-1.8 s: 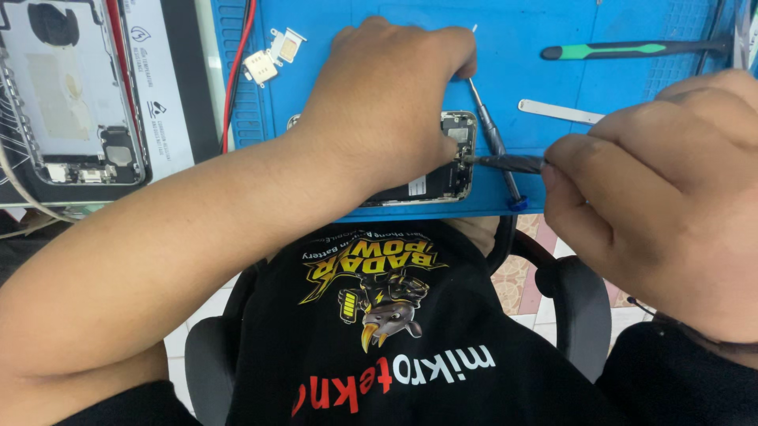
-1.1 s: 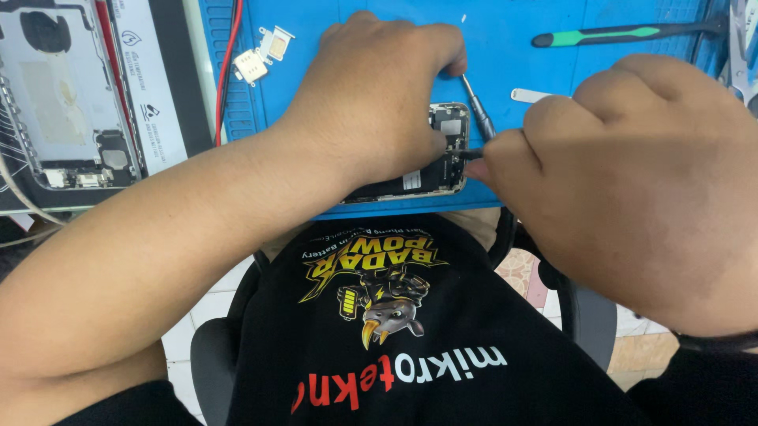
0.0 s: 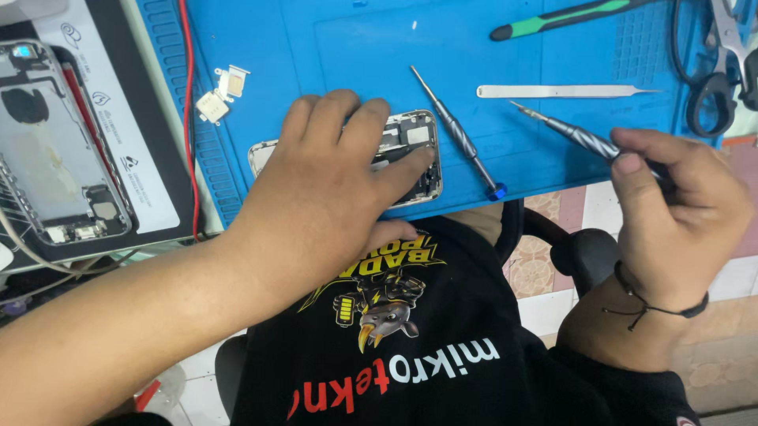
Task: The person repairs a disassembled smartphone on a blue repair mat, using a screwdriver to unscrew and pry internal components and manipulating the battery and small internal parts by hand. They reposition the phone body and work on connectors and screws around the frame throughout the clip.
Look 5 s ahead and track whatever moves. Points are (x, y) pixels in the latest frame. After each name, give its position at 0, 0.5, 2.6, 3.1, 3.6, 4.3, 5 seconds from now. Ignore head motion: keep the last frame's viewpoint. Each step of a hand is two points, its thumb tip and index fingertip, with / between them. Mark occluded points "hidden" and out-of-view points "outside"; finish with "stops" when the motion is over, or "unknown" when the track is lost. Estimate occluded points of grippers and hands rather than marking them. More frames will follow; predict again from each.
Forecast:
grey precision screwdriver with black cap: (589, 141) (547, 145) hidden (546, 136) stops
thin silver metal bracket: hidden hidden hidden (312, 14) (314, 32) (331, 55) (331, 55)
left hand: (402, 238)/(425, 151) (403, 245)/(416, 151) (382, 378)/(388, 295) (368, 303)/(356, 243) (325, 282)/(293, 228) (396, 187)/(393, 140) (425, 166)/(410, 106)
right hand: (623, 159)/(629, 144) (565, 169)/(580, 154) unknown

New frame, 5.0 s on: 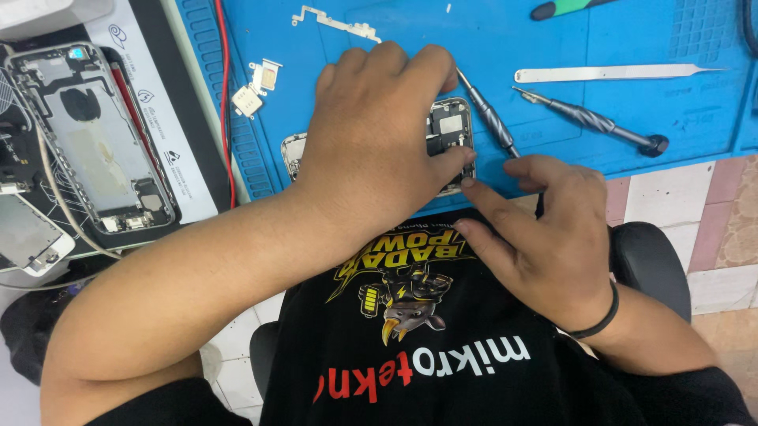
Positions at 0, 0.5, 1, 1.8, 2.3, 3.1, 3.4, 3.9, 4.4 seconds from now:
left hand: (458, 154)/(443, 91) (454, 158)/(445, 88) (455, 153)/(445, 80) (452, 145)/(439, 68) (453, 148)/(435, 73) (454, 164)/(433, 84) (449, 157)/(441, 83) stops
right hand: (466, 230)/(469, 188) (465, 223)/(469, 190) (472, 227)/(471, 197) (462, 226)/(468, 196) (459, 220)/(467, 196) (453, 221)/(470, 194) (453, 226)/(469, 197) stops

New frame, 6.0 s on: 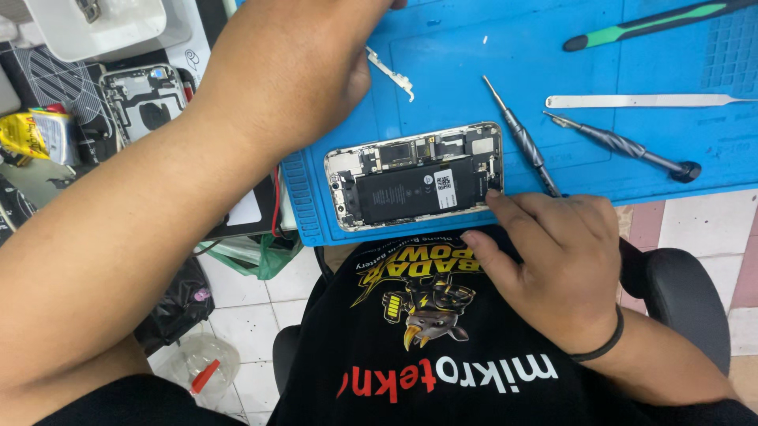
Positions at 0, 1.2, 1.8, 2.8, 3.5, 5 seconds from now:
thin silver metal bracket: hidden (409, 82) (415, 82) (492, 216) (496, 187) (496, 176)
right hand: (472, 239)/(490, 199) (530, 234)/(554, 197) (534, 229)/(563, 192) (496, 245)/(511, 231) (496, 224)/(509, 215) (494, 157)/(500, 140)

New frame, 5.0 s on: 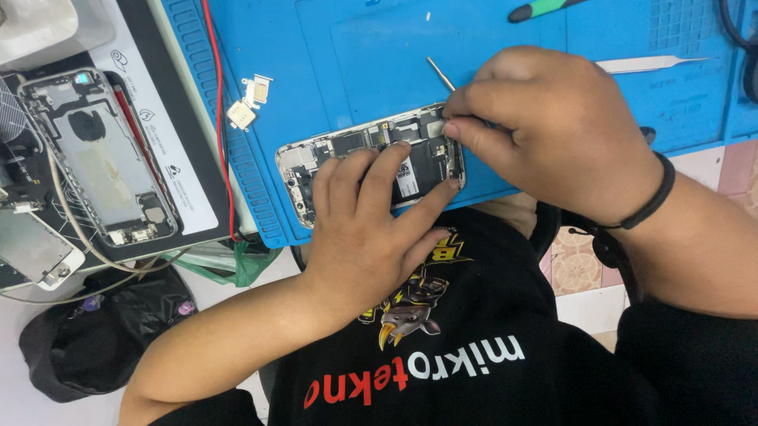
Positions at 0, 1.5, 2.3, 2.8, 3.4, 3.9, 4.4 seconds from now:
thin silver metal bracket: (454, 151) (471, 164) (466, 155) (502, 171) (478, 183) (448, 171) (450, 144)
left hand: (441, 236)/(454, 185) (464, 206)/(447, 170) (475, 240)/(465, 218) (473, 234)/(454, 201) (468, 222)/(425, 172) (443, 194)/(403, 165) (447, 170)/(409, 141)
right hand: (448, 132)/(452, 113) (485, 121)/(482, 126) (470, 124)/(469, 118) (514, 146)/(513, 127) (497, 192)/(495, 131) (492, 133)/(472, 100) (492, 138)/(457, 113)

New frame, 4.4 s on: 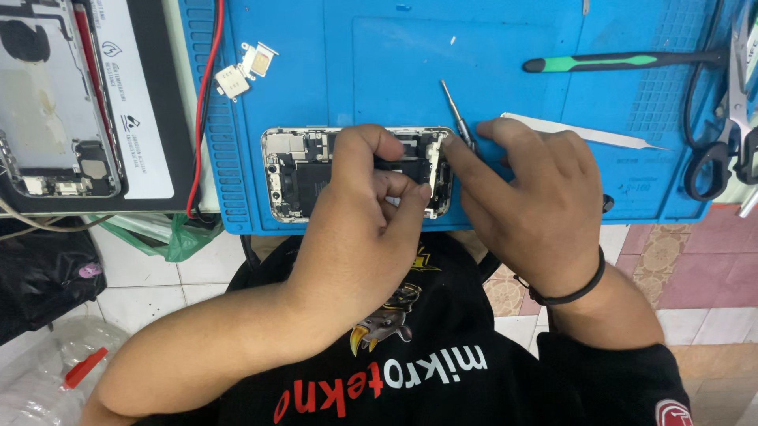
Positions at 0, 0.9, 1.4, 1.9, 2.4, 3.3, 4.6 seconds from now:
thin silver metal bracket: (434, 169) (440, 167) (435, 166) (457, 178) (477, 189) (478, 194) (464, 220)
left hand: (426, 194)/(396, 157) (432, 188)/(410, 145) (436, 188)/(414, 145) (439, 245)/(424, 215) (421, 110)/(420, 76) (433, 122)/(435, 81) (461, 162)/(495, 134)
right hand: (471, 171)/(447, 142) (468, 175)/(455, 146) (466, 180)/(446, 149) (451, 243)/(457, 223) (478, 218)/(493, 196) (468, 223)/(490, 193) (481, 244)/(495, 206)

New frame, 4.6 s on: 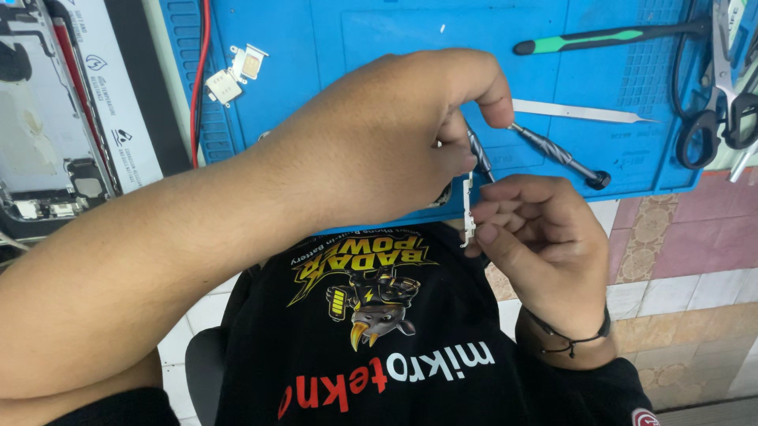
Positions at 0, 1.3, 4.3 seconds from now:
thin silver metal bracket: (468, 207) (449, 168) (443, 152)
left hand: (463, 149)/(495, 119) (431, 108)/(451, 41) (441, 104)/(454, 33)
right hand: (485, 229)/(496, 191) (457, 185)/(464, 163) (437, 184)/(436, 152)

